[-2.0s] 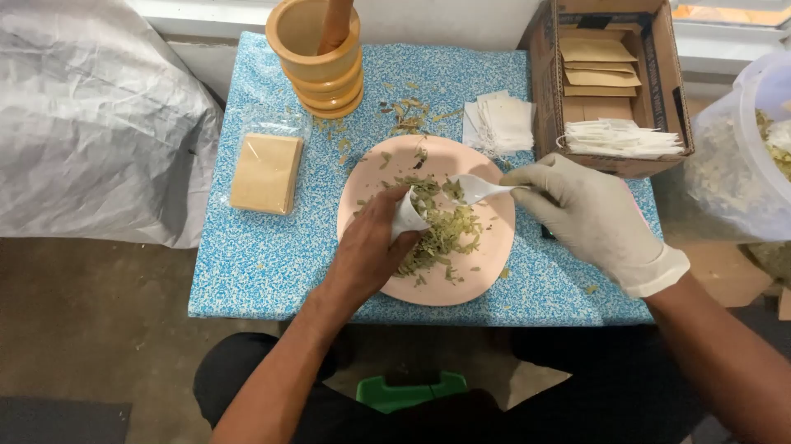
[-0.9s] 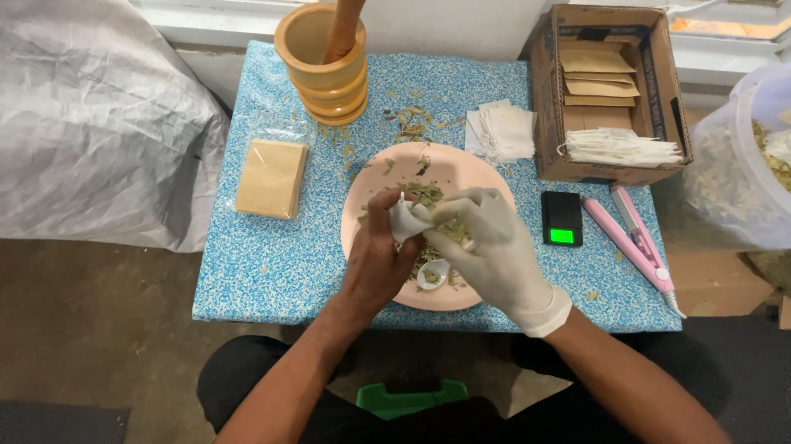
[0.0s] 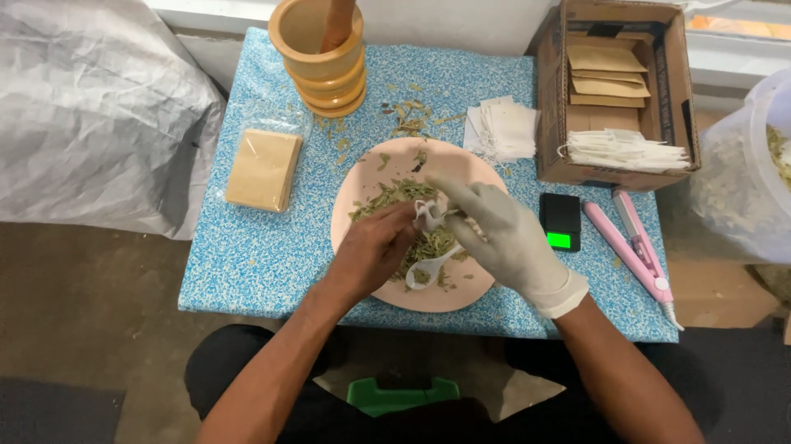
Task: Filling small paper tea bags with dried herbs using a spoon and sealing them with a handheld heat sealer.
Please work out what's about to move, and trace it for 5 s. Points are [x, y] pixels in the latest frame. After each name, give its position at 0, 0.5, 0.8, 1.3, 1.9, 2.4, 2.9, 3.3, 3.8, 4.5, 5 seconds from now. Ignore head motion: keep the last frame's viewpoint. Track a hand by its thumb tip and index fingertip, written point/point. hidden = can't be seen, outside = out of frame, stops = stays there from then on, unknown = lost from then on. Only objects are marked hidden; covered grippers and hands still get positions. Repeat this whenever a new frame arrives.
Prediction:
white paper tea bag: [431, 215] [438, 209] [449, 210] [575, 202] [582, 204] stops
left hand: [417, 220]/[429, 215] [423, 217]/[434, 214] [432, 222]/[442, 201] [417, 215]/[414, 148] [410, 208]/[402, 147] [414, 210]/[406, 151] [413, 212]/[407, 153] [417, 216]/[410, 157] [419, 217]/[412, 158] [420, 222]/[415, 162] [423, 224]/[419, 162]
right hand: [450, 218]/[435, 178] [449, 210]/[456, 189] [464, 211]/[465, 186] [602, 201]/[608, 189] [599, 208]/[605, 190] [596, 208]/[605, 193] [597, 207]/[604, 192] [600, 205]/[602, 196] [594, 204]/[606, 189] [599, 201]/[609, 188] [594, 206]/[606, 190]

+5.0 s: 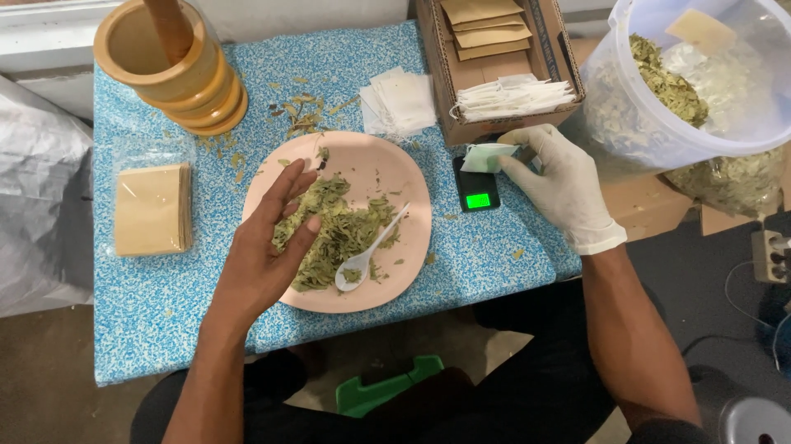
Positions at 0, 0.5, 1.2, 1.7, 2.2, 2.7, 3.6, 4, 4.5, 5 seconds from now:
white paper tea bag: [486, 158] [486, 158] [485, 159] [481, 160] [348, 213] [212, 198] [299, 224] [317, 226] [337, 232] [236, 210]
white plastic spoon: [367, 254] [367, 254] [367, 254] [367, 254] [362, 255] [357, 257] [378, 191] [364, 201] [343, 212] [400, 187]
left hand: [317, 226]/[297, 162] [321, 226]/[302, 165] [321, 227]/[303, 164] [329, 229]/[315, 167] [373, 245]/[328, 173] [227, 213]/[212, 170] [316, 242]/[289, 195] [321, 244]/[303, 199] [347, 248]/[324, 208] [273, 200]/[240, 195]
right hand: [497, 159]/[504, 141] [499, 158]/[506, 144] [499, 157]/[504, 144] [496, 153]/[498, 144] [345, 225]/[354, 200] [377, 249]/[372, 232] [412, 180]/[411, 164] [401, 183]/[392, 173] [375, 181]/[374, 206] [414, 168]/[409, 169]

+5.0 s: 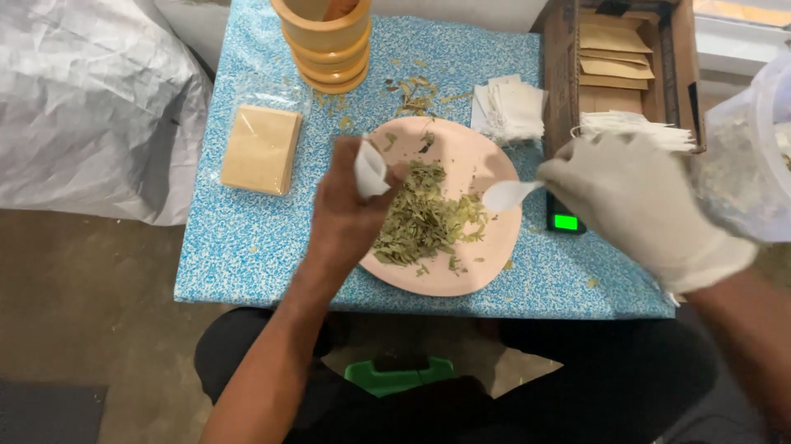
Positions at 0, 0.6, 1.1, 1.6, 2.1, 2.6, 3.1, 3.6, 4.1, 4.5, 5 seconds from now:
white paper tea bag: [370, 170] [407, 194] [430, 212] [432, 214] [377, 172] [416, 190] [525, 172] [593, 182] stops
white plastic spoon: [517, 191] [494, 197] [516, 183] [466, 191] [461, 230] [465, 246] stops
left hand: [408, 170]/[375, 158] [434, 200]/[412, 178] [438, 221]/[430, 199] [435, 234]/[430, 202] [407, 177]/[386, 153] [438, 194]/[417, 165] [461, 225]/[434, 139] [417, 174]/[365, 91] [420, 180]/[371, 98] [418, 181]/[370, 98] [421, 184]/[378, 101]
right hand: [544, 176]/[534, 177] [514, 192]/[517, 193] [558, 176]/[548, 163] [538, 144]/[536, 188] [478, 230]/[482, 223] [438, 245]/[451, 213] [557, 178]/[563, 166] [620, 191]/[623, 187] [616, 194]/[615, 186] [616, 192]/[620, 183] [615, 193]/[620, 180]

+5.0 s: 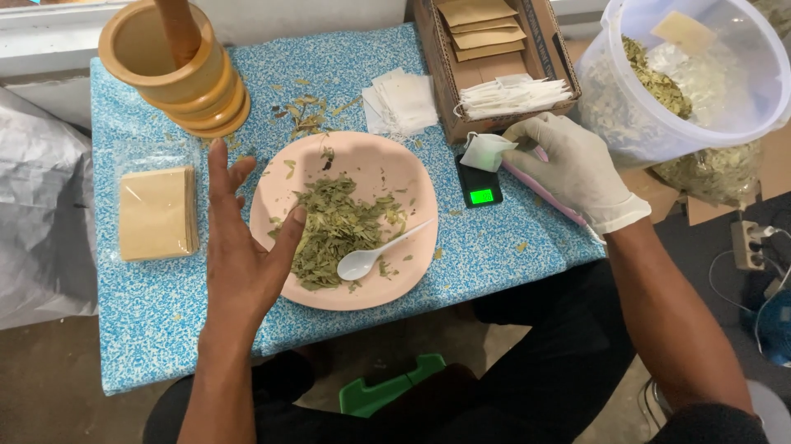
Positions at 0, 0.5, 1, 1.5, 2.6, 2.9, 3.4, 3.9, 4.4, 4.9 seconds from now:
white paper tea bag: [486, 152] [487, 152] [486, 152] [487, 152] [384, 230] [349, 215] [362, 217] [376, 222] stops
pink handheld heat sealer: [546, 195] [546, 195] [546, 195] [546, 195] [546, 195] [546, 195] [546, 182] [503, 212] [431, 213] [410, 204]
left hand: [298, 210]/[215, 144] [301, 212]/[223, 147] [303, 215]/[226, 147] [307, 216]/[231, 148] [385, 259]/[387, 231] [366, 240]/[367, 225] [377, 243]/[286, 163] [390, 251]/[372, 185] [388, 252]/[361, 180] [386, 246]/[345, 170]
right hand: [506, 156]/[508, 143] [506, 156]/[509, 144] [505, 156]/[510, 143] [504, 156]/[507, 142] [410, 220]/[398, 216] [493, 159]/[512, 135] [530, 195]/[555, 189] [506, 226]/[490, 198] [434, 229]/[409, 192] [415, 215]/[395, 193]

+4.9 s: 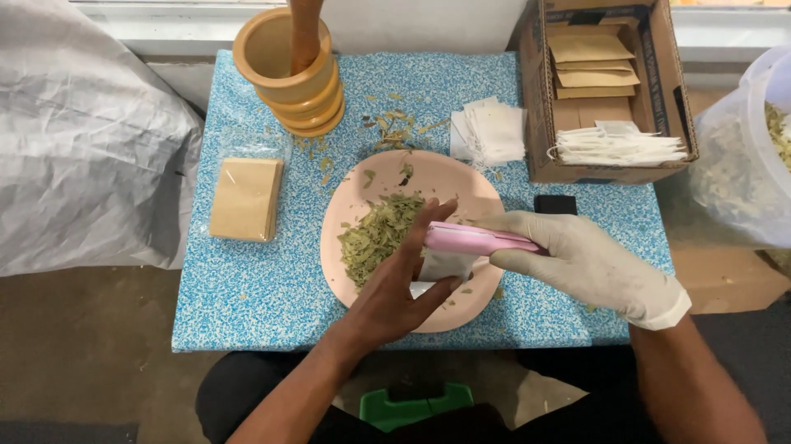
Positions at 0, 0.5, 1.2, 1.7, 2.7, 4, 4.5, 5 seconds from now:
pink handheld heat sealer: [488, 243] [495, 238] [497, 240] [501, 240] [487, 237] [480, 237] [472, 237] [469, 236]
left hand: [457, 281]/[435, 201] [437, 263]/[437, 230] [437, 262]/[443, 241] [420, 252]/[431, 235] [434, 265]/[442, 244] [434, 255]/[443, 240] [435, 253]/[444, 238] [441, 255]/[448, 234]
right hand: [493, 257]/[474, 228] [499, 265]/[480, 221] [494, 270]/[477, 224] [504, 271]/[487, 225] [488, 263]/[476, 222] [475, 260]/[470, 222] [472, 260]/[467, 225] [475, 252]/[468, 223]

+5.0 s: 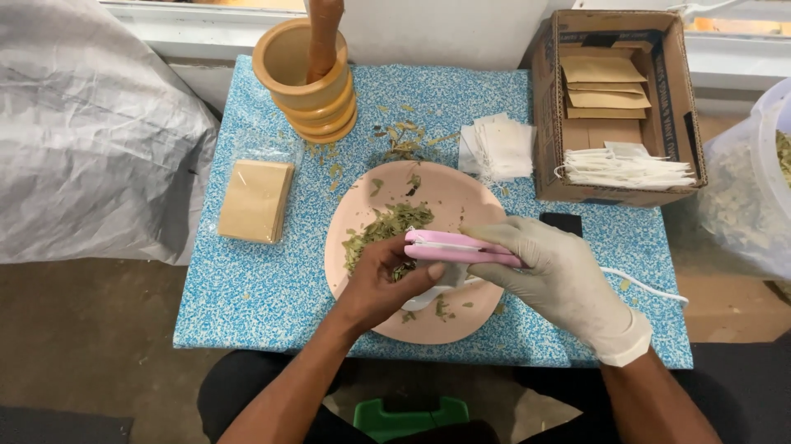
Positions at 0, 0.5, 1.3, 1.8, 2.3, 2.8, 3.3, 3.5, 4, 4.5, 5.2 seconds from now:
left hand: [443, 268]/[451, 247] [440, 271]/[448, 250] [431, 255]/[444, 242] stops
right hand: [477, 267]/[471, 237] [474, 271]/[470, 243] [477, 266]/[461, 240] [470, 256]/[447, 254] [471, 258]/[458, 251] [475, 258]/[495, 274] [476, 256]/[463, 248] [467, 256]/[434, 236] [473, 251]/[463, 238] [473, 257]/[464, 222] [474, 256]/[466, 219]

